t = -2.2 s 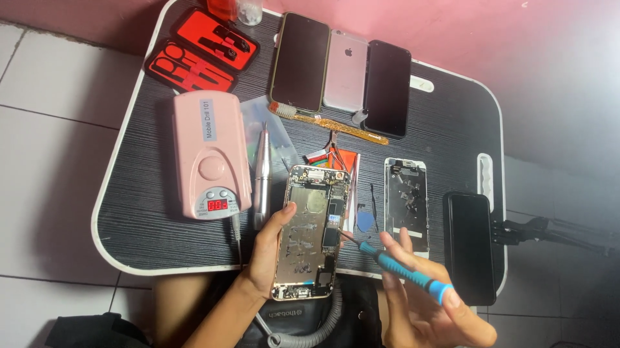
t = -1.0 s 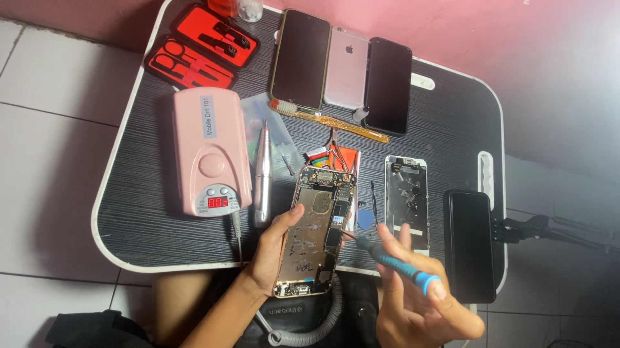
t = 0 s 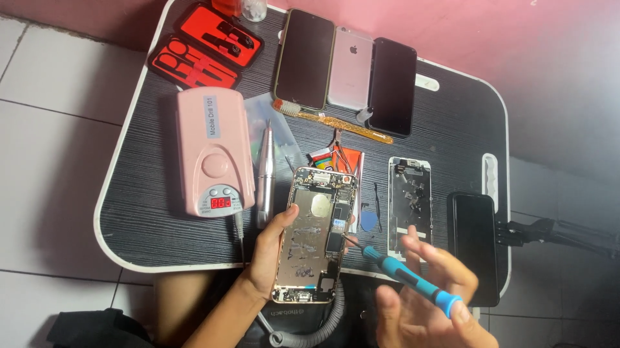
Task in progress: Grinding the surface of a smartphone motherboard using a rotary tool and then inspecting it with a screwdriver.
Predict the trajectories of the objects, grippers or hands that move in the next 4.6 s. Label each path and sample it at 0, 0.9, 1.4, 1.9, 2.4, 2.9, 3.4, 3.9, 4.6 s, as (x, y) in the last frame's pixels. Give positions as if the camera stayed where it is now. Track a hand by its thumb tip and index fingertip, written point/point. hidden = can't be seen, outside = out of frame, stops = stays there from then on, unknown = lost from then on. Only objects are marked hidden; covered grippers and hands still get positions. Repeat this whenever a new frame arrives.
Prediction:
blue precision screwdriver: (406, 275) (407, 275) (420, 273) (514, 270) (453, 276) (437, 282) (440, 280) (437, 280) (380, 295)
left hand: (297, 207)/(345, 217) (296, 206)/(347, 218) (297, 205)/(342, 209) (294, 204)/(346, 217) (305, 201)/(352, 213) (297, 200)/(338, 207) (290, 200)/(328, 205) (303, 190)/(346, 199) (296, 206)/(343, 218)
right hand: (394, 287)/(459, 308) (372, 274)/(460, 309) (407, 274)/(489, 297) (500, 262)/(556, 266) (437, 274)/(451, 266) (424, 252)/(427, 248) (421, 255)/(423, 255) (423, 255)/(423, 257) (356, 250)/(365, 239)

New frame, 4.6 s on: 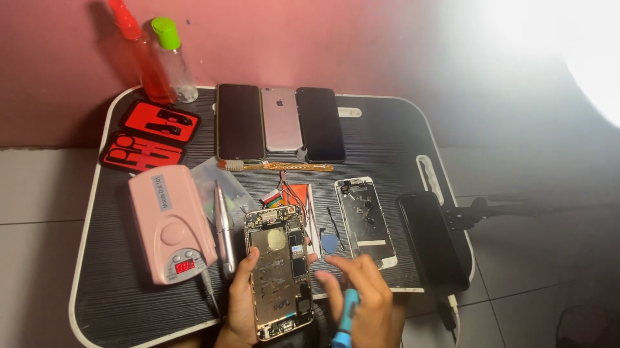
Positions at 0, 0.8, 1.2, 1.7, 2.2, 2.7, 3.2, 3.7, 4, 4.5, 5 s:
blue precision screwdriver: (348, 309) (302, 302) (307, 302) (321, 320) (312, 308) (372, 310) (380, 299) (355, 273) (328, 226) (312, 199) (312, 199)
left hand: (257, 250)/(305, 249) (259, 260)/(282, 264) (256, 258)/(293, 257) (252, 254)/(299, 244) (253, 261)/(287, 263) (246, 252)/(290, 241) (244, 250)/(290, 239) (239, 257)/(283, 242) (239, 262)/(289, 237) (242, 261)/(288, 237) (248, 262)/(287, 234)
right hand: (317, 274)/(324, 261) (291, 270)/(309, 276) (290, 271)/(309, 276) (303, 279)/(304, 258) (295, 280)/(305, 266) (352, 280)/(348, 281) (346, 286)/(355, 285) (366, 262)/(341, 249) (338, 217)/(320, 208) (342, 213)/(341, 203) (333, 229)/(336, 228)

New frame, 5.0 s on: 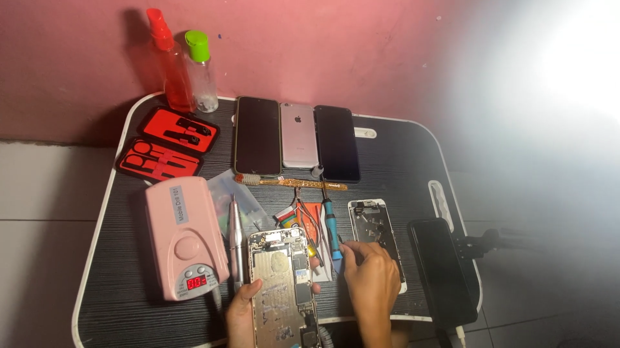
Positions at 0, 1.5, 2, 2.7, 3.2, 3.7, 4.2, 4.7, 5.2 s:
left hand: (261, 281)/(299, 252) (298, 286)/(309, 264) (298, 286)/(311, 265) (295, 285)/(292, 266) (296, 285)/(303, 263) (295, 282)/(292, 267) (298, 286)/(294, 271) (309, 290)/(305, 274) (316, 297)/(303, 283)
right hand: (343, 249)/(345, 248) outside/(327, 325) outside/(321, 332) outside/(328, 317) (328, 346)/(323, 326) outside/(325, 328) outside/(326, 312) (333, 305)/(342, 318) (338, 314)/(335, 308)

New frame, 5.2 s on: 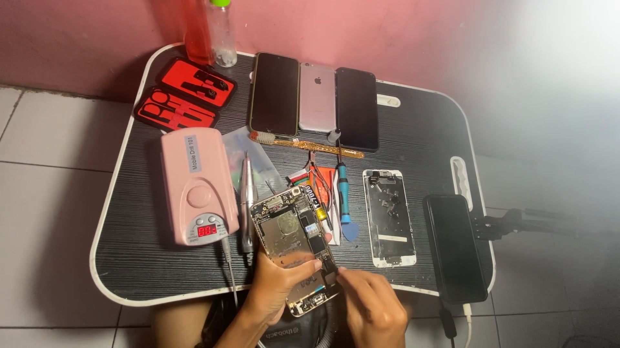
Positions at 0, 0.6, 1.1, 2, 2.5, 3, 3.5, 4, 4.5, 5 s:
opened smartphone chassis with motherboard: (296, 251) (296, 255) (296, 254) (302, 258) (303, 260) (303, 261) (306, 261) (307, 265) (307, 263) (299, 259)
thin black pry tool: (334, 268) (329, 266) (326, 264) (367, 214) (328, 248) (328, 253) (328, 254) (344, 250) (358, 247) (370, 243)
left hand: (322, 261)/(311, 247) (322, 265)/(306, 236) (324, 265)/(328, 249) (327, 269)/(320, 229) (322, 270)/(316, 240) (325, 272)/(311, 236) (324, 274)/(311, 236) (324, 277)/(313, 238) (324, 274)/(312, 237) (319, 270)/(307, 237)
right hand: (343, 278)/(341, 272) (335, 276)/(335, 275) (330, 275)/(333, 274) (365, 226)/(364, 223) (334, 268)/(330, 256) (327, 267)/(327, 262) (324, 268)/(328, 266) (330, 267)/(332, 272) (328, 269)/(331, 270) (369, 247)/(367, 238)

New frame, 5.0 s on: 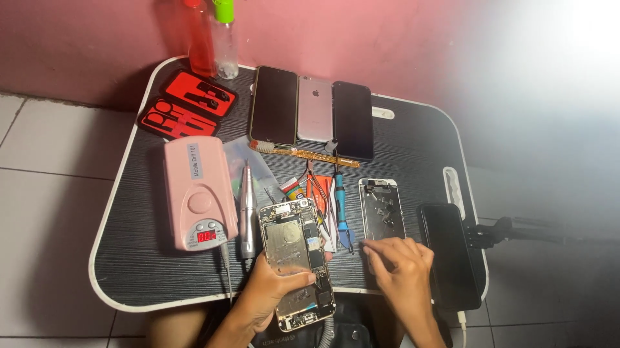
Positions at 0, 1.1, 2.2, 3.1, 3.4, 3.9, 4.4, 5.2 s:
thin black pry tool: (366, 249) (335, 284) (328, 282) (327, 279) (324, 276) (322, 272) (338, 263) (330, 283)
left hand: (316, 276)/(305, 243) (318, 270)/(305, 240) (317, 272)/(312, 262) (318, 272)/(319, 256) (317, 270)/(320, 265) (319, 269)/(324, 270) (318, 282)/(311, 258) (312, 270)/(321, 240)
right hand: (365, 253)/(363, 244) (355, 296)/(344, 287) (334, 288)/(330, 287) (333, 286)/(329, 287) (332, 284)/(330, 283) (325, 280)/(328, 275) (345, 276)/(341, 262) (351, 292)/(340, 287)

